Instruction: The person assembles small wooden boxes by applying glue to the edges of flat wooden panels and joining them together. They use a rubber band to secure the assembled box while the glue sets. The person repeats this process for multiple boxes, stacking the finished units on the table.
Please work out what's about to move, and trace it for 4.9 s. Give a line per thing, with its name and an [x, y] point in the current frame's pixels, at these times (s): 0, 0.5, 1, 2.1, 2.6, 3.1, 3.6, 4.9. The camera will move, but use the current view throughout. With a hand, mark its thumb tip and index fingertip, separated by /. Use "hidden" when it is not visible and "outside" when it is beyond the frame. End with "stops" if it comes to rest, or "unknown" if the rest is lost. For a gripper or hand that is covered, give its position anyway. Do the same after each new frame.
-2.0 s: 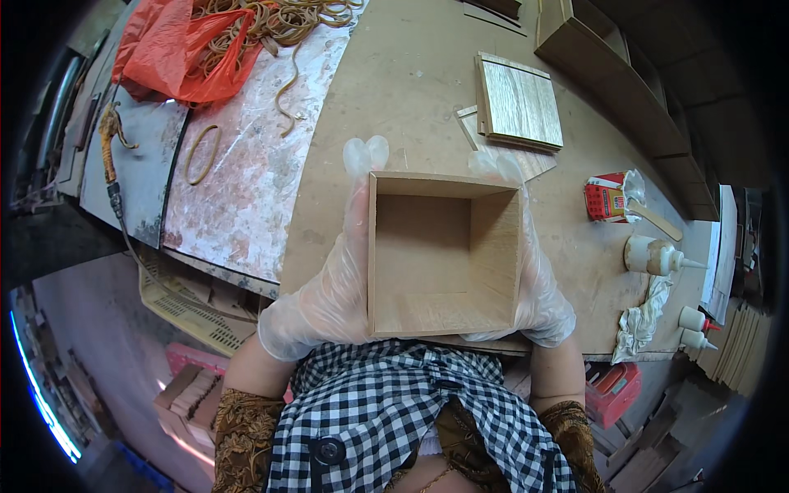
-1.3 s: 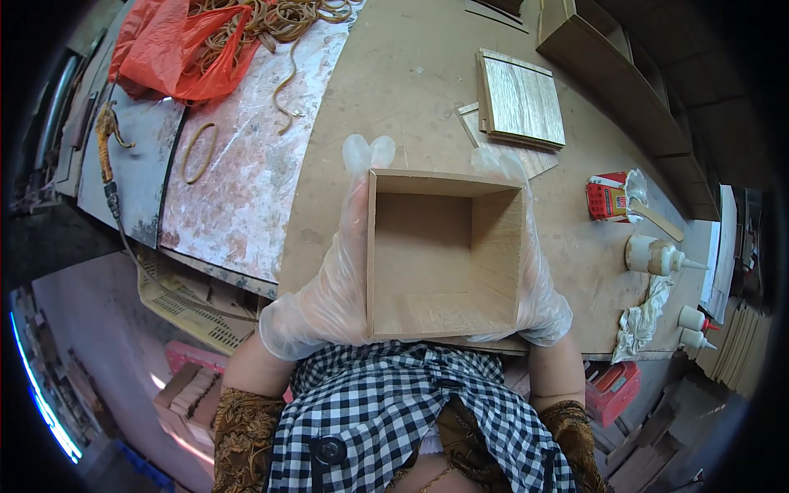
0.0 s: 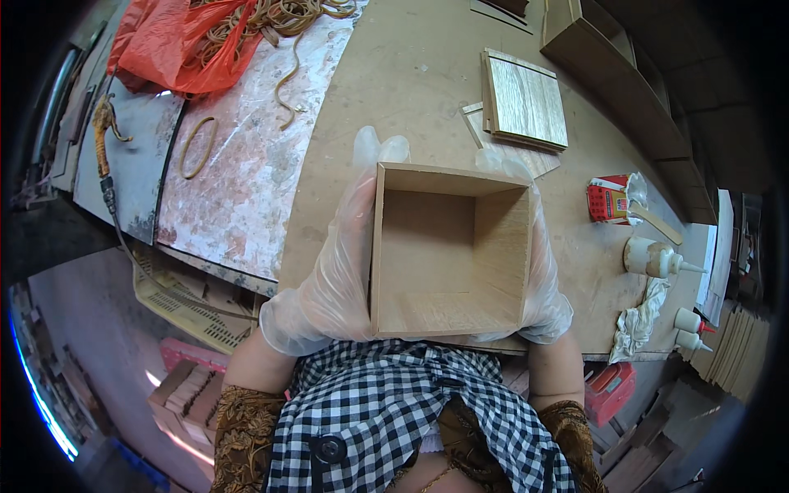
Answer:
left hand: [426, 333]/[383, 168] [399, 377]/[368, 156] [385, 223]/[393, 159] [384, 224]/[397, 166] [386, 228]/[399, 168] [384, 228]/[397, 168] [393, 216]/[389, 149] [424, 317]/[368, 159]

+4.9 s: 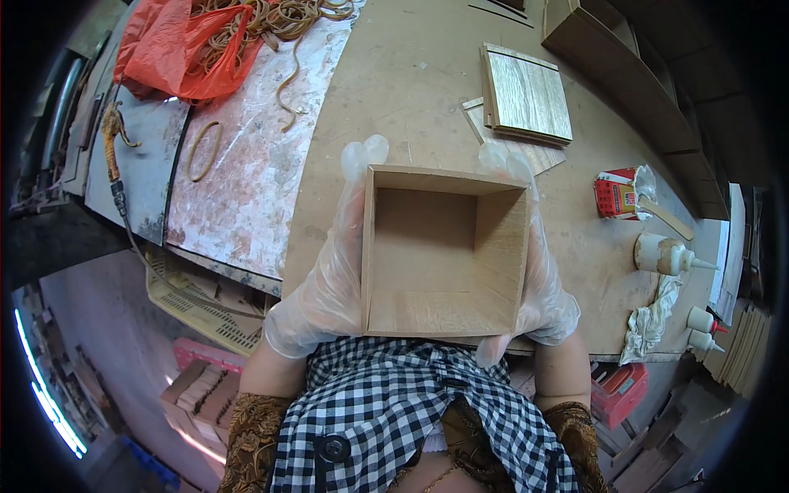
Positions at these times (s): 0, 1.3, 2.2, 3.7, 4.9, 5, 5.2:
left hand: [423, 315]/[368, 158] [417, 301]/[370, 155] [400, 368]/[330, 181] [401, 365]/[348, 137] [389, 335]/[332, 154] [390, 334]/[329, 149] [389, 337]/[339, 146]
right hand: [489, 368]/[509, 185] [482, 362]/[496, 185] [540, 307]/[513, 168] [491, 369]/[535, 156] [461, 317]/[517, 177] [461, 324]/[513, 175] [516, 359]/[562, 159]

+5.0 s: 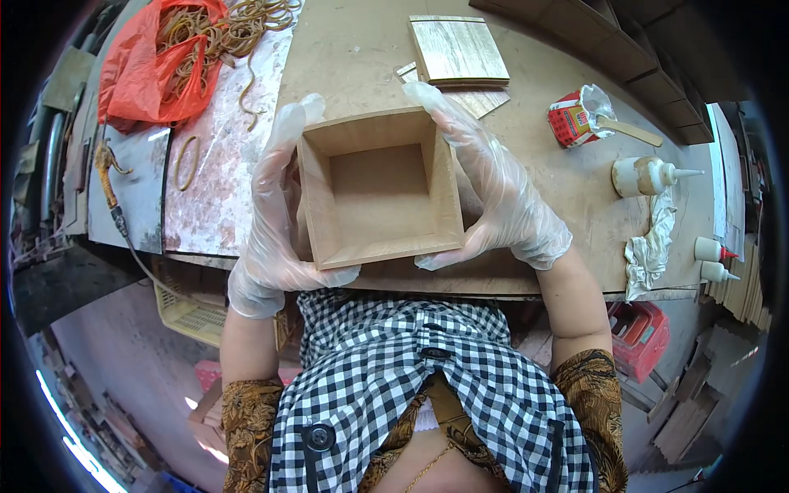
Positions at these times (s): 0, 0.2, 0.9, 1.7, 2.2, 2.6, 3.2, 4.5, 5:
tan rubber band: [186, 163] [186, 163] [186, 163] [186, 163] [186, 163] [186, 163] [186, 163] [190, 158] [215, 188]
left hand: [357, 282]/[275, 129] [355, 284]/[284, 126] [356, 272]/[285, 121] [300, 299]/[255, 117] [297, 162]/[309, 105] [315, 161]/[320, 108] [319, 157]/[322, 109] [199, 171]/[193, 172] [187, 184]/[194, 183]
right hand: [429, 268]/[430, 110] [469, 276]/[467, 81] [471, 117]/[439, 32] [524, 86]/[478, 70] [435, 134]/[422, 92] [437, 136]/[426, 92] [449, 139]/[427, 100] [528, 180]/[512, 151] [449, 228]/[462, 111]

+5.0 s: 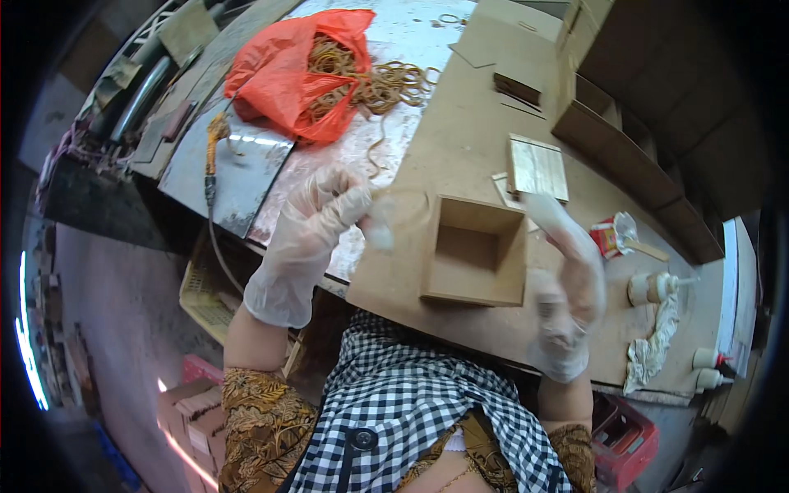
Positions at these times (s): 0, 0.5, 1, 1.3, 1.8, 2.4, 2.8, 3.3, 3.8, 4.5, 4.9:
tan rubber band: [397, 207] [464, 226] [463, 288] [470, 291] [475, 266] [476, 244] hidden hidden hidden hidden hidden
left hand: [366, 193]/[367, 195] [391, 212]/[383, 148] [350, 227]/[336, 177] [386, 257]/[381, 188] [409, 242]/[425, 170] [439, 206]/[443, 182] [426, 218]/[443, 198] [425, 208]/[439, 169] [424, 214]/[438, 174] [422, 240]/[438, 187] [406, 224]/[425, 186]
right hand: [535, 275]/[553, 218] [541, 220]/[549, 186] [547, 295]/[568, 259] [542, 293]/[568, 243] [524, 277]/[530, 205] [528, 222]/[523, 203] [559, 220]/[525, 197] [568, 235]/[522, 191] [545, 234]/[518, 194] [536, 250]/[521, 213] [522, 246]/[519, 213]

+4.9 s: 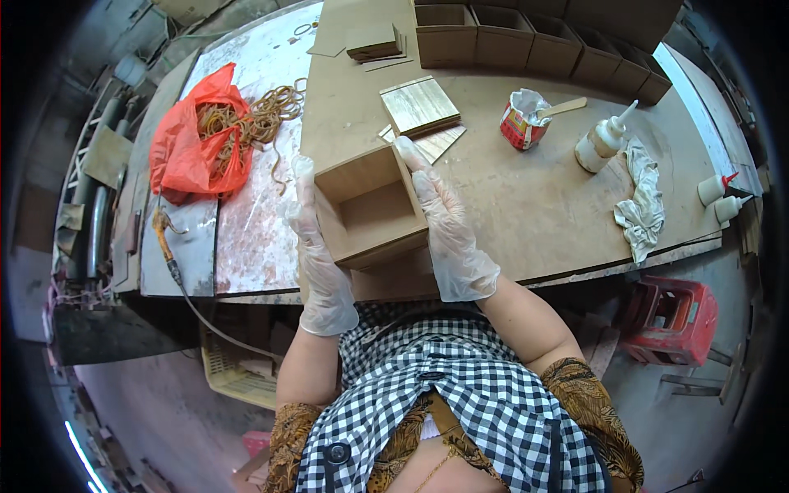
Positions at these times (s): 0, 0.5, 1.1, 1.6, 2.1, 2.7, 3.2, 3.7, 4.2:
small open wooden box: [371, 206] [365, 204] [371, 205] [375, 204] [389, 206] [367, 204] [398, 143] [687, 62] [671, 60]
left hand: [290, 213]/[309, 176] [290, 216]/[312, 179] [308, 219]/[324, 177] [287, 200]/[304, 169] [316, 162]/[334, 145] [285, 181]/[316, 149] [285, 196]/[311, 162] [305, 188]/[317, 171] [337, 178]/[338, 170]
right hand: [418, 176]/[403, 150] [442, 172]/[420, 151] [436, 185]/[407, 162] [399, 132]/[393, 126] [393, 139]/[388, 147] [383, 261]/[369, 219] [440, 195]/[422, 167] [681, 78]/[701, 91] [668, 62]/[677, 71]

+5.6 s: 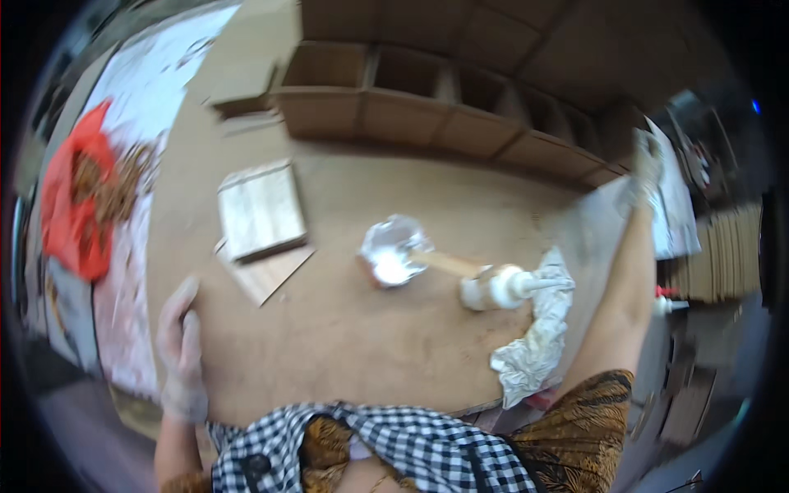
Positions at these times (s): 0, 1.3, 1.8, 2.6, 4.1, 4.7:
bunch of flat wooden panels: [263, 210] [250, 202] [241, 204] [244, 202] [317, 387] [340, 366]
left hand: [192, 318]/[191, 289] [249, 251]/[236, 150] [243, 259]/[230, 149] [237, 255]/[239, 155] [322, 388]/[312, 309] [347, 374]/[322, 302]
right hand: [636, 131]/[639, 131] [301, 334]/[294, 323] [303, 336]/[297, 321] [305, 337]/[298, 323] [303, 426]/[343, 366] [336, 385]/[361, 341]

